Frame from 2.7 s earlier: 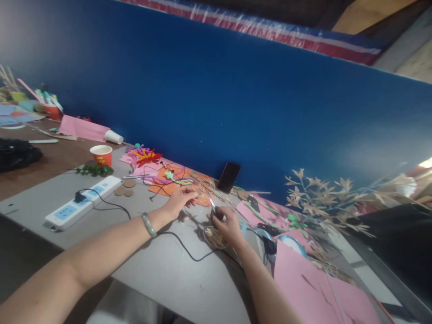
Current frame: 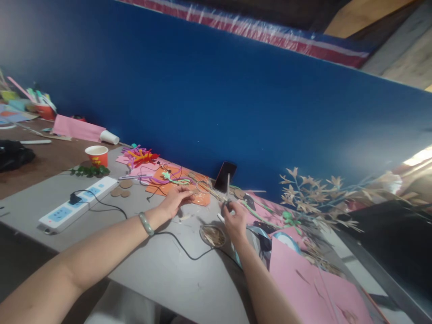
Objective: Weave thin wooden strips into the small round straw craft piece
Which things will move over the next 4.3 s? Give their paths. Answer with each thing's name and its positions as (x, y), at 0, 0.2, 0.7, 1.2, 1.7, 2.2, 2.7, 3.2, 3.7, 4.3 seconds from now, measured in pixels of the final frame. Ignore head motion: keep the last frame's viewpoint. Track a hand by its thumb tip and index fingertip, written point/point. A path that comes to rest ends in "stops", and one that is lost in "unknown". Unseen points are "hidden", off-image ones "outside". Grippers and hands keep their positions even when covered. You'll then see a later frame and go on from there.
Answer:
black-handled scissors: (227, 198) (236, 196) (235, 210) stops
thin straw strip: (194, 192) (194, 193) (196, 199) (199, 206) (204, 212) (206, 213) (206, 215) (205, 212) (204, 215) (206, 210)
left hand: (194, 193)/(190, 192) (194, 195)/(189, 194) (196, 200)/(193, 199) (200, 207)/(199, 201) (205, 216)/(207, 208) (206, 211)/(204, 218) (206, 214)/(204, 219) (204, 211)/(203, 215) (202, 212)/(201, 216) (205, 215)/(203, 211)
right hand: (222, 204)/(225, 213) (231, 201)/(231, 207) (236, 215)/(238, 214) (222, 206)/(222, 207) (206, 213)/(207, 216) (208, 211)/(209, 215) (206, 212)/(208, 217) (209, 211)/(211, 218) (207, 213)/(208, 218) (212, 209)/(212, 215)

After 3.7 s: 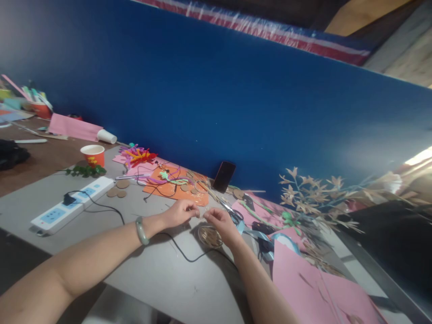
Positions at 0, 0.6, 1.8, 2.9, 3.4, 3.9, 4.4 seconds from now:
white pen-like stick: hidden hidden (199, 206) (199, 207) (199, 207) (207, 202) (204, 203)
left hand: (200, 213)/(199, 216) (202, 215)/(200, 211) (201, 211)/(193, 203) (204, 213)/(200, 217) stops
right hand: (204, 213)/(206, 219) (210, 209)/(210, 216) (205, 214)/(208, 220) (203, 210)/(208, 219) (202, 210)/(207, 219) (210, 206)/(214, 216) (207, 208)/(211, 216)

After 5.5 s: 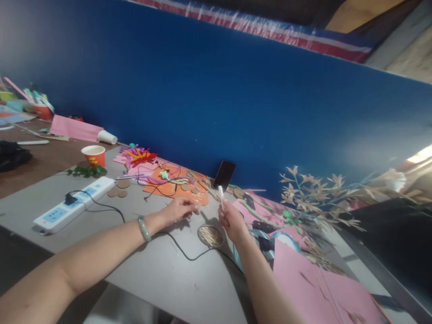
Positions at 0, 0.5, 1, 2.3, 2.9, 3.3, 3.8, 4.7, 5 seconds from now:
white pen-like stick: (221, 194) (198, 206) (226, 193) (221, 195) (206, 205) (214, 200) (204, 201) (199, 205) (207, 200)
left hand: (201, 207)/(198, 212) (203, 212)/(200, 215) (203, 217)/(199, 220) (183, 213)/(183, 215) (198, 217)/(196, 217) (197, 214)/(196, 215) (199, 208)/(197, 212) stops
right hand: (221, 199)/(223, 210) (201, 210)/(207, 220) (226, 197)/(227, 208) (221, 199)/(223, 208) (202, 212)/(201, 214) (208, 207)/(209, 211) (204, 210)/(206, 211) (203, 207)/(207, 218) (211, 203)/(215, 216)

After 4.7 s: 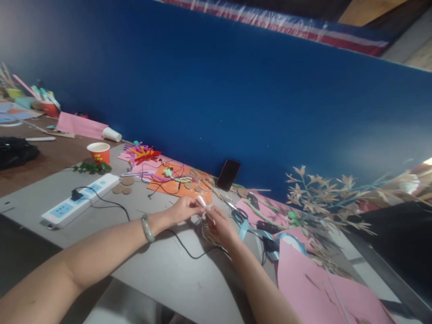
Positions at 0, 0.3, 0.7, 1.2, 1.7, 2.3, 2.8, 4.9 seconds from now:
white pen-like stick: (203, 203) (212, 199) (212, 199) (203, 203) (208, 201) (214, 198) (203, 201) (205, 200)
right hand: (207, 206)/(211, 217) (215, 203)/(219, 215) (216, 203)/(220, 213) (206, 207)/(211, 219) unknown

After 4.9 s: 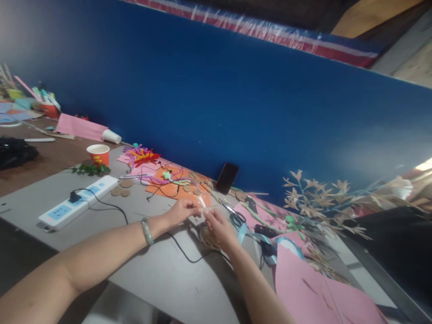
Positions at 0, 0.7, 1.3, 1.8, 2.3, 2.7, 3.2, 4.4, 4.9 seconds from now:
white pen-like stick: (203, 203) (231, 195) (230, 196) (225, 197) (217, 204) (218, 203) (206, 203) (227, 198) (202, 206)
thin straw strip: (205, 211) (209, 222) hidden hidden hidden hidden hidden hidden hidden
left hand: (204, 210)/(201, 214) (207, 220)/(204, 222) (196, 215)/(200, 214) (190, 211)/(190, 214) (205, 213)/(202, 217) (205, 216)/(202, 221) (205, 210)/(201, 216) (203, 209)/(199, 215) (205, 213)/(202, 217)
right hand: (205, 211)/(208, 218) (230, 200)/(230, 210) (230, 200)/(230, 210) (225, 201)/(225, 210) (209, 214)/(209, 210) (210, 211)/(214, 217) (207, 210)/(210, 215) (225, 202)/(227, 213) (206, 209)/(212, 221)

